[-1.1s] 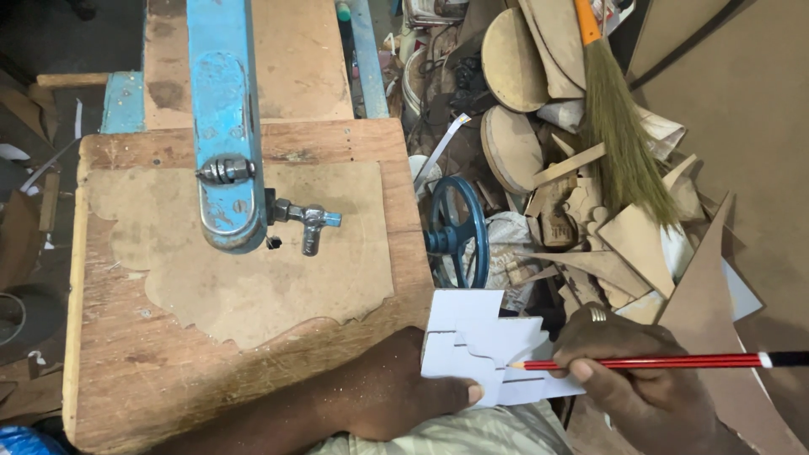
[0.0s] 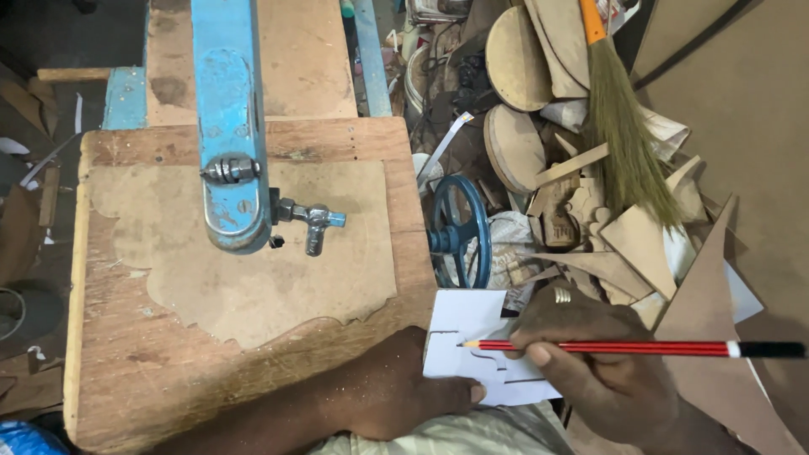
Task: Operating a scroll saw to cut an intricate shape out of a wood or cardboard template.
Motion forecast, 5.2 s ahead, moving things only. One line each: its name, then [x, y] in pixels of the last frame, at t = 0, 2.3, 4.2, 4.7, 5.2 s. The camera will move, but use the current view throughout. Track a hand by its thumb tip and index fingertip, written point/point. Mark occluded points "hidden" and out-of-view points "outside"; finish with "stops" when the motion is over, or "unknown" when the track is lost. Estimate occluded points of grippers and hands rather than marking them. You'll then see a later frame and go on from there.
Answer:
large white stepped board: [478, 321] [485, 320] [496, 296] [489, 302] [421, 327]
left hand: [477, 395]/[479, 380] [466, 394]/[475, 348] unknown

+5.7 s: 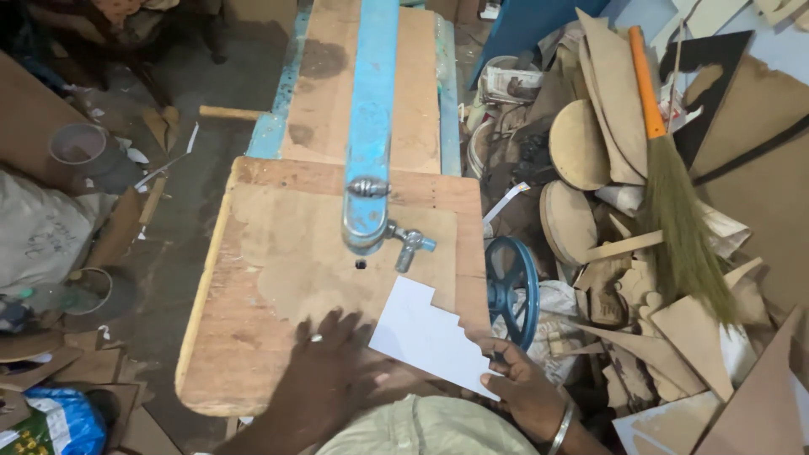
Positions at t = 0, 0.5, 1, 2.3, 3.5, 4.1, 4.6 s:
large white stepped board: [427, 339] [397, 341] [384, 341] [381, 321] [379, 319] [377, 321] [377, 329]
left hand: [376, 383]/[384, 353] [375, 345]/[367, 293] [358, 327]/[364, 286] [370, 292]/[375, 257] [366, 292]/[374, 259] [366, 292]/[374, 260] [383, 274]/[387, 244]
right hand: [483, 377]/[477, 348] [436, 386]/[429, 370] [424, 352]/[423, 304] [417, 308]/[425, 264] [419, 309]/[426, 269] stops

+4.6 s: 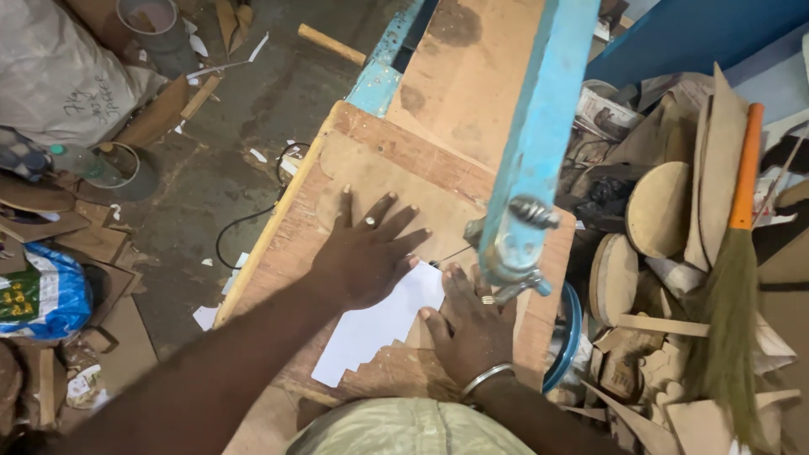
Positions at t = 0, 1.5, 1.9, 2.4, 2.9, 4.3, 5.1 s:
left hand: [410, 265]/[424, 234] [418, 262]/[438, 243] [418, 261]/[437, 240] stops

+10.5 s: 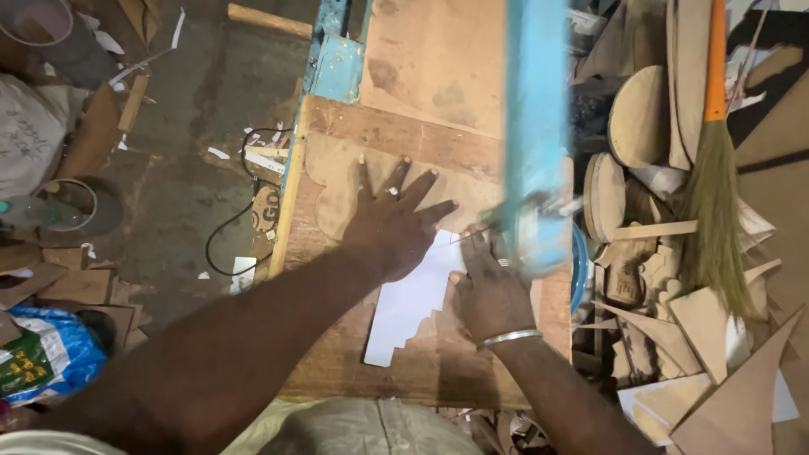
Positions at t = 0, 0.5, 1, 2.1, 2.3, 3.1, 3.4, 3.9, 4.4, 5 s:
large white stepped board: [411, 296] [411, 296] [409, 297] [420, 294] [422, 294] [445, 284] [453, 270] [459, 258] [465, 253] [466, 254]
left hand: [432, 231]/[452, 201] [432, 232]/[451, 201] [432, 233]/[452, 201] [434, 229]/[452, 199] [436, 230]/[452, 199] [435, 238]/[450, 201] [434, 242]/[445, 200] [440, 253]/[441, 198] [442, 270]/[440, 203] [443, 269]/[442, 210]
right hand: [457, 282]/[467, 240] [459, 280]/[468, 236] [457, 279]/[468, 235] [456, 270]/[470, 232] [456, 265]/[471, 226] [467, 247]/[467, 213] [475, 235]/[465, 199] [477, 223]/[459, 191] [480, 221]/[455, 192] [477, 220]/[454, 196]

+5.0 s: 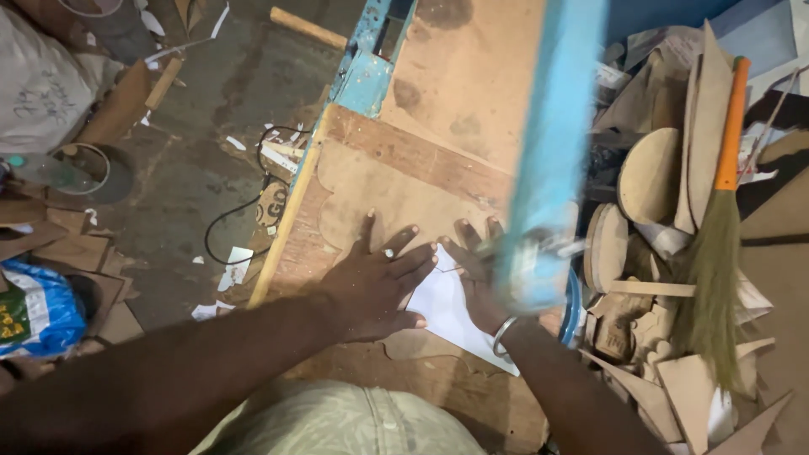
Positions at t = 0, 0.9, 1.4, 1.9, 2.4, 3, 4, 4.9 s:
right hand: [464, 270]/[444, 243] [468, 266]/[446, 242] [474, 267]/[486, 223] [469, 261]/[447, 238] [470, 262]/[449, 236] [468, 262]/[447, 237] [495, 262]/[487, 219] [466, 259]/[447, 232]

